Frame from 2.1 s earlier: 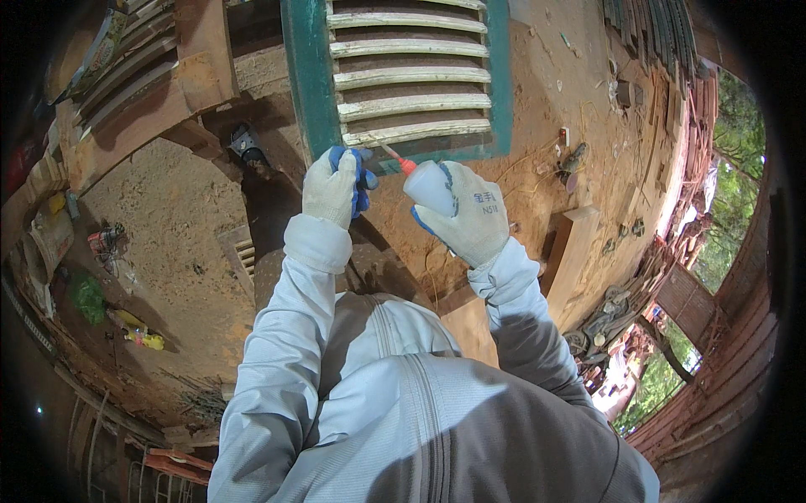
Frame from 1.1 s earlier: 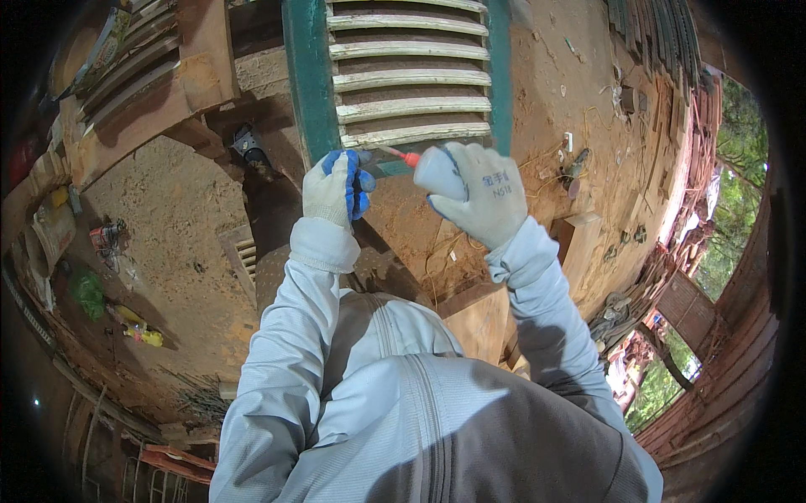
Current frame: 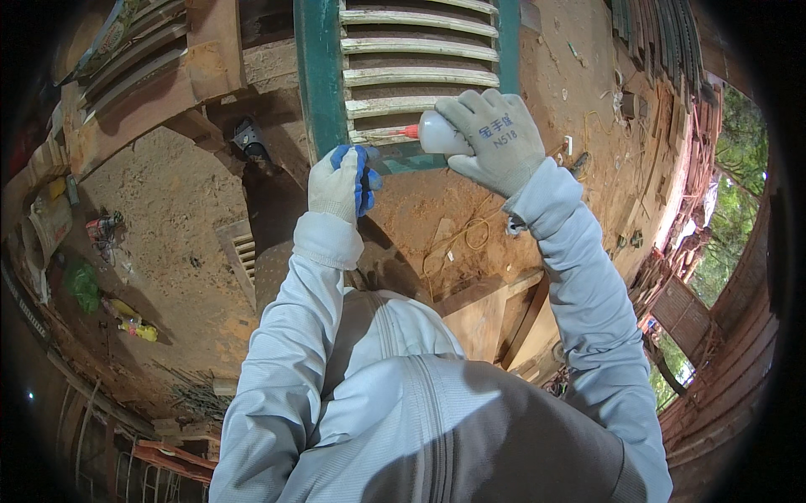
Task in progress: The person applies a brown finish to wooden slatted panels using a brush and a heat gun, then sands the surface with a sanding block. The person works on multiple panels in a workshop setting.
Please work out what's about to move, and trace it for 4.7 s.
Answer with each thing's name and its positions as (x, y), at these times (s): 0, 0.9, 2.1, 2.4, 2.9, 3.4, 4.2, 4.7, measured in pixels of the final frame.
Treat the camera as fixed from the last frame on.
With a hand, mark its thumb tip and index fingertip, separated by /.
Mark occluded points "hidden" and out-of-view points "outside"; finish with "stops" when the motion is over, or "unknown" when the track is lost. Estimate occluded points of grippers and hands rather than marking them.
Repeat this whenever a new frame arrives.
white squeeze glue bottle with red nozzle: (440, 132) (461, 192) (463, 204) (464, 212) (464, 212) (461, 204) (467, 223) (467, 235)
small flat metal scraper blade: (377, 162) (374, 163) (366, 166) (359, 169) (360, 164) (357, 164) (356, 160) (361, 159)
left hand: (354, 146)/(374, 153) (352, 144)/(368, 156) (350, 141)/(361, 157) (351, 148)/(356, 164) (346, 143)/(340, 168) (342, 146)/(331, 160) stops
right hand: (458, 151)/(444, 109) (447, 212)/(469, 175) (445, 221)/(468, 189) (449, 228)/(473, 196) (448, 229)/(471, 196) (447, 220)/(471, 189) (450, 238)/(475, 207) (449, 251)/(474, 220)

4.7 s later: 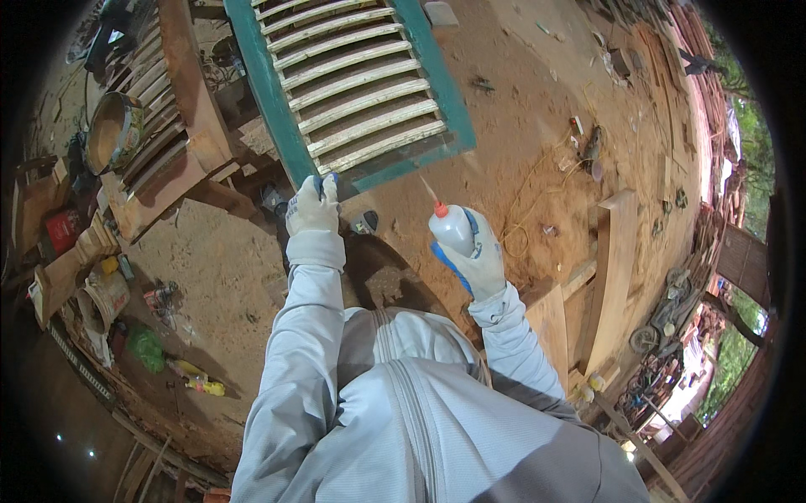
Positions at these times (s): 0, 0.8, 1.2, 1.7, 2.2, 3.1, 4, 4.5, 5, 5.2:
white squeeze glue bottle with red nozzle: (451, 228) (455, 198) (448, 223) (310, 219) (152, 230) (26, 287) (52, 342) (45, 337) (37, 317) (35, 315)
round metal tin of sawdust: (113, 133) (113, 133) (113, 133) (113, 133) (126, 126) (96, 248) (56, 341) (48, 336) (40, 315) (37, 312)
small flat metal scraper blade: (345, 189) (346, 192) (325, 232) hidden hidden hidden (160, 197) hidden hidden hidden
left hand: (332, 176)/(325, 193) (330, 179)/(323, 196) (308, 223)/(303, 237) (166, 243)/(172, 242) (131, 154)/(140, 158) (121, 255)/(121, 235) (78, 349)/(80, 348) (63, 345)/(64, 340) (52, 321)/(52, 314) (50, 319)/(51, 311)
right hand: (437, 246)/(455, 212) (442, 228)/(458, 195) (438, 238)/(456, 201) (361, 222)/(384, 176) (253, 234)/(278, 192) (111, 255)/(85, 206) (159, 210)/(164, 183) (127, 212)/(136, 194) (99, 283)/(107, 277) (93, 301)/(100, 297)

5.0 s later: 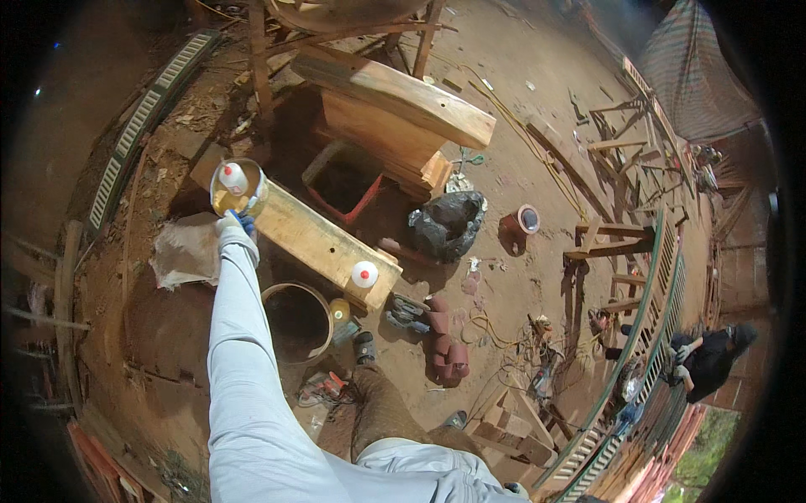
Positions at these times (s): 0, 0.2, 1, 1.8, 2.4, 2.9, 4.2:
white squeeze glue bottle with red nozzle: (233, 177) (236, 169) (215, 164) hidden hidden hidden hidden
round metal tin of sawdust: (239, 189) (246, 179) (219, 175) hidden hidden hidden hidden
small flat metal scraper blade: hidden hidden hidden (530, 462) (591, 446) hidden (576, 470)
left hand: (225, 208)/(240, 210) (228, 203)/(245, 205) (335, 342)/(326, 337) (512, 357)/(523, 353) (625, 361)/(619, 350) (617, 364)/(614, 357) (603, 390)/(602, 389)
right hand: (499, 479)/(500, 478) (492, 488)/(493, 488) (471, 456)/(470, 456) (522, 467)/(522, 466) (590, 449)/(590, 449) (617, 388)/(615, 393) (575, 471)/(573, 470)

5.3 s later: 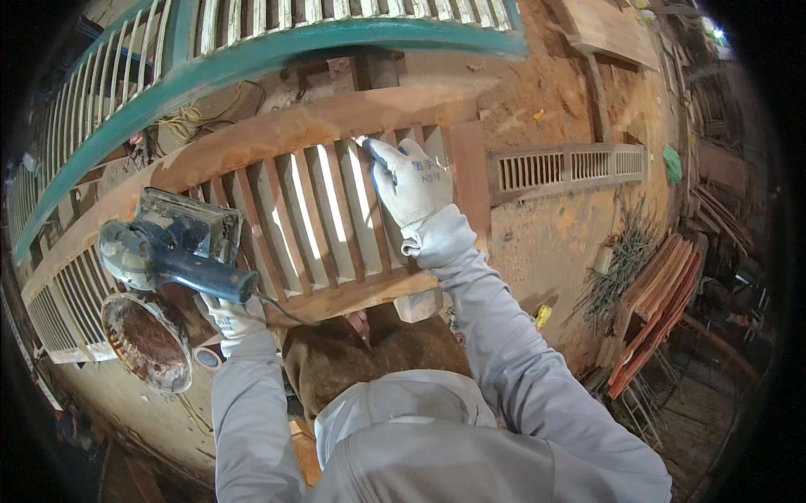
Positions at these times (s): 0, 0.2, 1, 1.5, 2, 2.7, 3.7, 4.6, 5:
small flat metal scraper blade: (361, 141) (363, 134) (363, 144) (426, 121) (431, 126) (457, 257) (413, 272) (442, 251) (445, 263)
left hand: (239, 280)/(219, 267) (237, 277)/(221, 263) (229, 276)/(212, 264) (229, 274)/(209, 266) (227, 274)/(215, 263) (219, 268)/(200, 258) stops
right hand: (378, 160)/(372, 141) (379, 163)/(374, 143) (377, 163)/(374, 143) (433, 145)/(431, 127) (434, 151)/(430, 135) (472, 282)/(470, 264) (428, 298)/(423, 273) (448, 284)/(446, 260) (452, 288)/(450, 266)

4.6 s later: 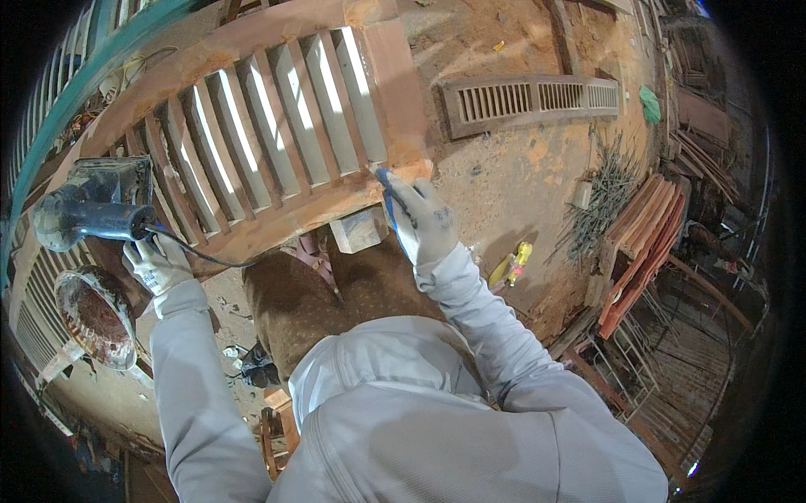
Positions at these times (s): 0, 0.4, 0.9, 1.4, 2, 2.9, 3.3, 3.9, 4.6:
small flat metal scraper blade: (375, 169) (381, 182) (376, 170) (336, 202) (319, 197) (288, 220) (287, 218) (287, 201) (300, 215)
left hand: (157, 234)/(135, 227) (156, 231)/(137, 223) (160, 231)/(139, 225) (162, 231)/(142, 225) (165, 225)/(143, 222) (164, 225)/(151, 225) stops
right hand: (389, 208)/(381, 178) (394, 212)/(386, 185) (397, 207)/(384, 180) (357, 227)/(344, 200) (339, 228)/(327, 200) (309, 253)/(300, 221) (310, 252)/(301, 218) (311, 241)/(301, 212) (332, 236)/(314, 215)

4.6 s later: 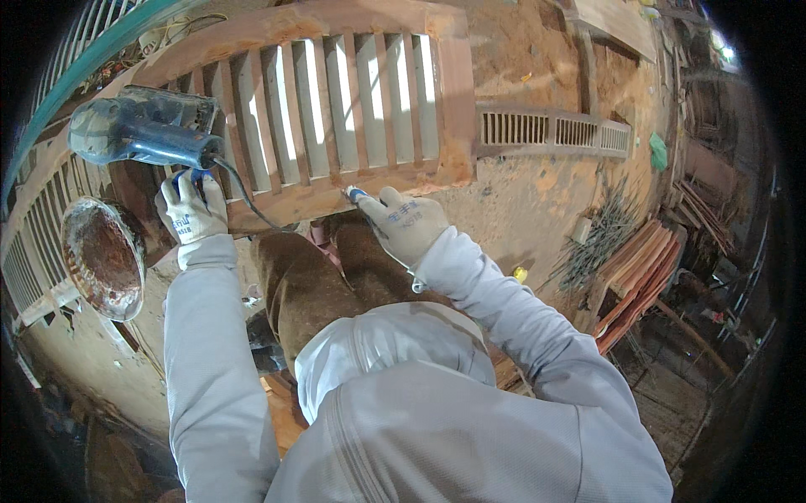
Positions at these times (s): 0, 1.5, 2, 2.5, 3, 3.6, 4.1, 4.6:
small flat metal scraper blade: (349, 192) (462, 130) (485, 145) (192, 227) (150, 231) (121, 234) (152, 249) (324, 198)
left hand: (207, 174)/(189, 170) (206, 177)/(194, 171) (207, 177)/(194, 171) (232, 164)/(226, 155) (253, 151)/(248, 145) (263, 154)/(259, 147) (250, 163)/(245, 158) (219, 169)/(212, 163)
right hand: (376, 218)/(362, 196) (480, 139)/(462, 129) (491, 139)/(483, 135) (213, 226)/(198, 213) (115, 231)/(113, 217) (120, 232)/(125, 220) (157, 256)/(165, 235) (348, 218)/(343, 197)

